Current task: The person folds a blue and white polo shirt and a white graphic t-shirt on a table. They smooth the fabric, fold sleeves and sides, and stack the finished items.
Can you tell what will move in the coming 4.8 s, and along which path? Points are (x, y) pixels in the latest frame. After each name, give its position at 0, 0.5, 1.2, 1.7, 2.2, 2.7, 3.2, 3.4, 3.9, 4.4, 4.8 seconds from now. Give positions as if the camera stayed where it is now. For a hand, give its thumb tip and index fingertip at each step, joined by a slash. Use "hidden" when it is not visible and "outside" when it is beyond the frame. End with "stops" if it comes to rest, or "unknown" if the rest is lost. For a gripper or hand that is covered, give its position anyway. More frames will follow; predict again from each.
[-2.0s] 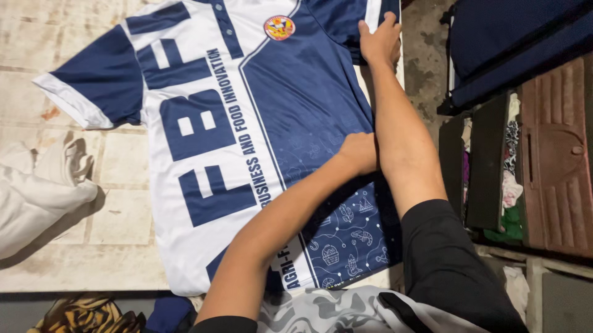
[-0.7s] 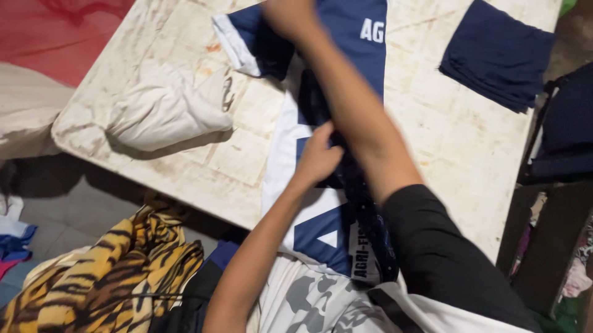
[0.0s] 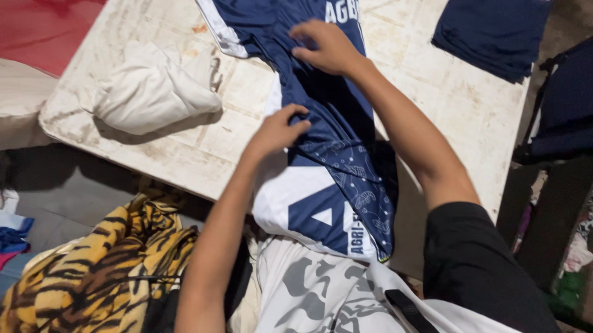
blue and white polo shirt: (329, 106) (331, 121) (325, 146) (318, 111) (301, 115) (368, 146) (354, 147) (349, 133) (353, 131) (356, 136) (351, 134)
crumpled white t-shirt: (156, 91) (156, 91) (156, 91) (156, 91) (156, 91) (156, 91) (156, 91) (156, 91) (156, 91) (269, 1) outside
left hand: (308, 124)/(305, 112) (296, 125)/(294, 124) (272, 144)/(267, 113) (291, 161)/(264, 147) (241, 130)/(232, 124) (284, 99)/(288, 83) (272, 103)/(266, 76) (240, 143)/(225, 117) (157, 119)/(99, 104) (257, 14)/outside (228, 97)/(219, 74)
right hand: (295, 55)/(292, 37) (358, 179)/(360, 153) (308, 114)/(301, 98) outside (348, 12)/(356, 17) (474, 199)/(516, 182) (394, 114)/(402, 93) (380, 94)/(388, 69) (303, 129)/(298, 104) (304, 134)/(301, 109) (305, 126)/(308, 118)

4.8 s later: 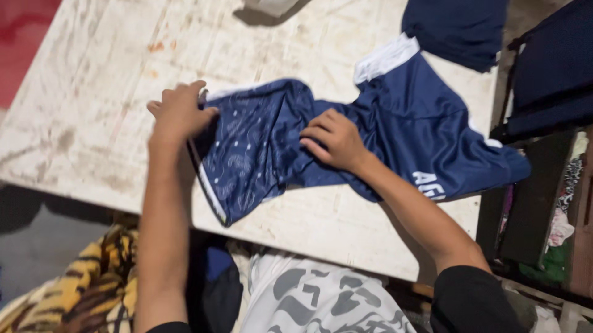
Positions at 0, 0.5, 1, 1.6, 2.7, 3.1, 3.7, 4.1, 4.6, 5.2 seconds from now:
blue and white polo shirt: (352, 143) (321, 133) (297, 128) (280, 123) (287, 151) (297, 149) (295, 150) (300, 154) (298, 145) (303, 140)
left hand: (216, 113)/(204, 89) (149, 64)/(141, 41) (135, 129)/(88, 114) (98, 149)/(89, 150) (302, 104)/(302, 86) (352, 66)/(349, 60) (354, 75)/(343, 64) (376, 74)/(372, 42) (443, 153)/(449, 122) (415, 179)/(420, 146)
right hand: (302, 142)/(304, 133) (239, 169)/(224, 145) (218, 77)/(219, 61) (133, 70)/(138, 51) (379, 66)/(362, 47) (364, 72)/(363, 59) (396, 45)/(403, 36) (435, 45)/(438, 34) (442, 152)/(451, 126) (421, 167)/(429, 138)

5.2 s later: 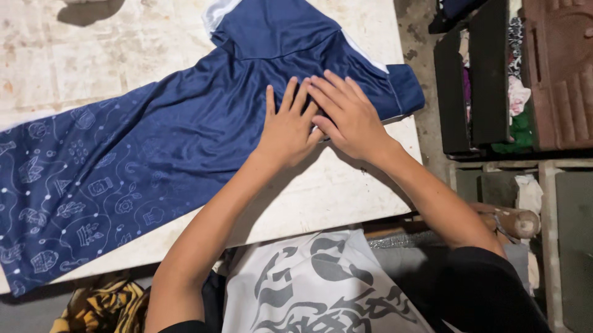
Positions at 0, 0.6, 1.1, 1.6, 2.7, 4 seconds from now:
blue and white polo shirt: (185, 143) (175, 150) (171, 151) (187, 145) (170, 142) (154, 154)
left hand: (326, 129)/(318, 91) (308, 126)/(296, 88) (244, 116)/(233, 86) (376, 122)/(364, 83) (327, 136)/(334, 102) (325, 140)/(330, 119)
right hand: (318, 118)/(314, 84) (303, 131)/(302, 84) (250, 122)/(244, 85) (378, 88)/(395, 62) (340, 129)/(334, 117) (309, 84)/(292, 69)

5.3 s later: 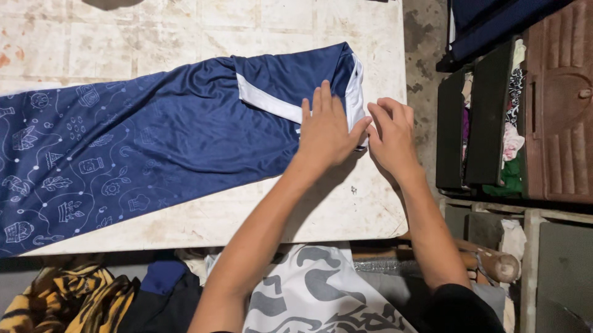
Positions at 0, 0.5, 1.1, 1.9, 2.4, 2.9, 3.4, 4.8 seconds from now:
blue and white polo shirt: (171, 139) (171, 139) (166, 142) (131, 154) (103, 162) (102, 157) (90, 161) (90, 154)
left hand: (365, 122)/(335, 94) (361, 125)/(341, 89) (370, 123)/(357, 89) (223, 125)/(234, 85) (137, 159)/(148, 126) (130, 165)/(144, 129) (112, 165)/(126, 126) (169, 153)/(135, 124)
right hand: (371, 128)/(368, 106) (367, 127)/(366, 108) (369, 126)/(366, 110) (242, 130)/(229, 82) (118, 159)/(111, 131) (117, 162)/(112, 134) (107, 146)/(100, 116) (174, 109)/(150, 76)

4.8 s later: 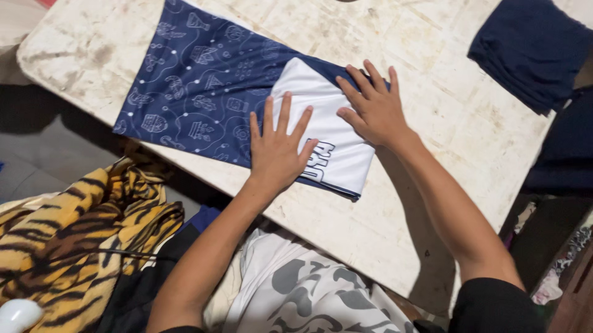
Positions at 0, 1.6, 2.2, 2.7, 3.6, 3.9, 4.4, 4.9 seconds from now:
blue and white polo shirt: (258, 106) (307, 106) (342, 113) (334, 126) (330, 129) (331, 119) (332, 120) (345, 123)
left hand: (317, 141)/(311, 107) (327, 193)/(341, 178) (372, 197)/(392, 184) (332, 145)/(329, 120) (328, 148)/(325, 123) (328, 145)/(325, 121) (314, 125)/(307, 94) (301, 121)/(275, 97)
right hand: (338, 111)/(338, 78) (387, 25)/(377, 23) (412, 74)/(406, 70) (324, 50)/(324, 37) (297, 53)/(302, 36) (307, 31)/(306, 23) (305, 14)/(313, 11) (363, 103)/(375, 78)

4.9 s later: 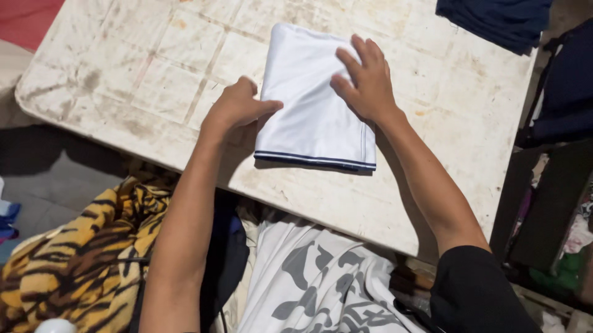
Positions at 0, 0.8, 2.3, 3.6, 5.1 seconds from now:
blue and white polo shirt: (318, 100) (418, 160) (487, 126) (487, 126) (441, 89)
folded navy garment: (496, 20) (496, 20) (496, 20) (514, 37) (461, 71)
left hand: (277, 108)/(249, 90) (391, 109)/(378, 96) (400, 105)/(397, 66) (466, 21)/(474, 11) (428, 53)/(417, 37)
right hand: (335, 79)/(341, 51) (442, 199)/(447, 210) (465, 143)/(514, 139) (527, 59)/(539, 46) (475, 89)/(510, 76)

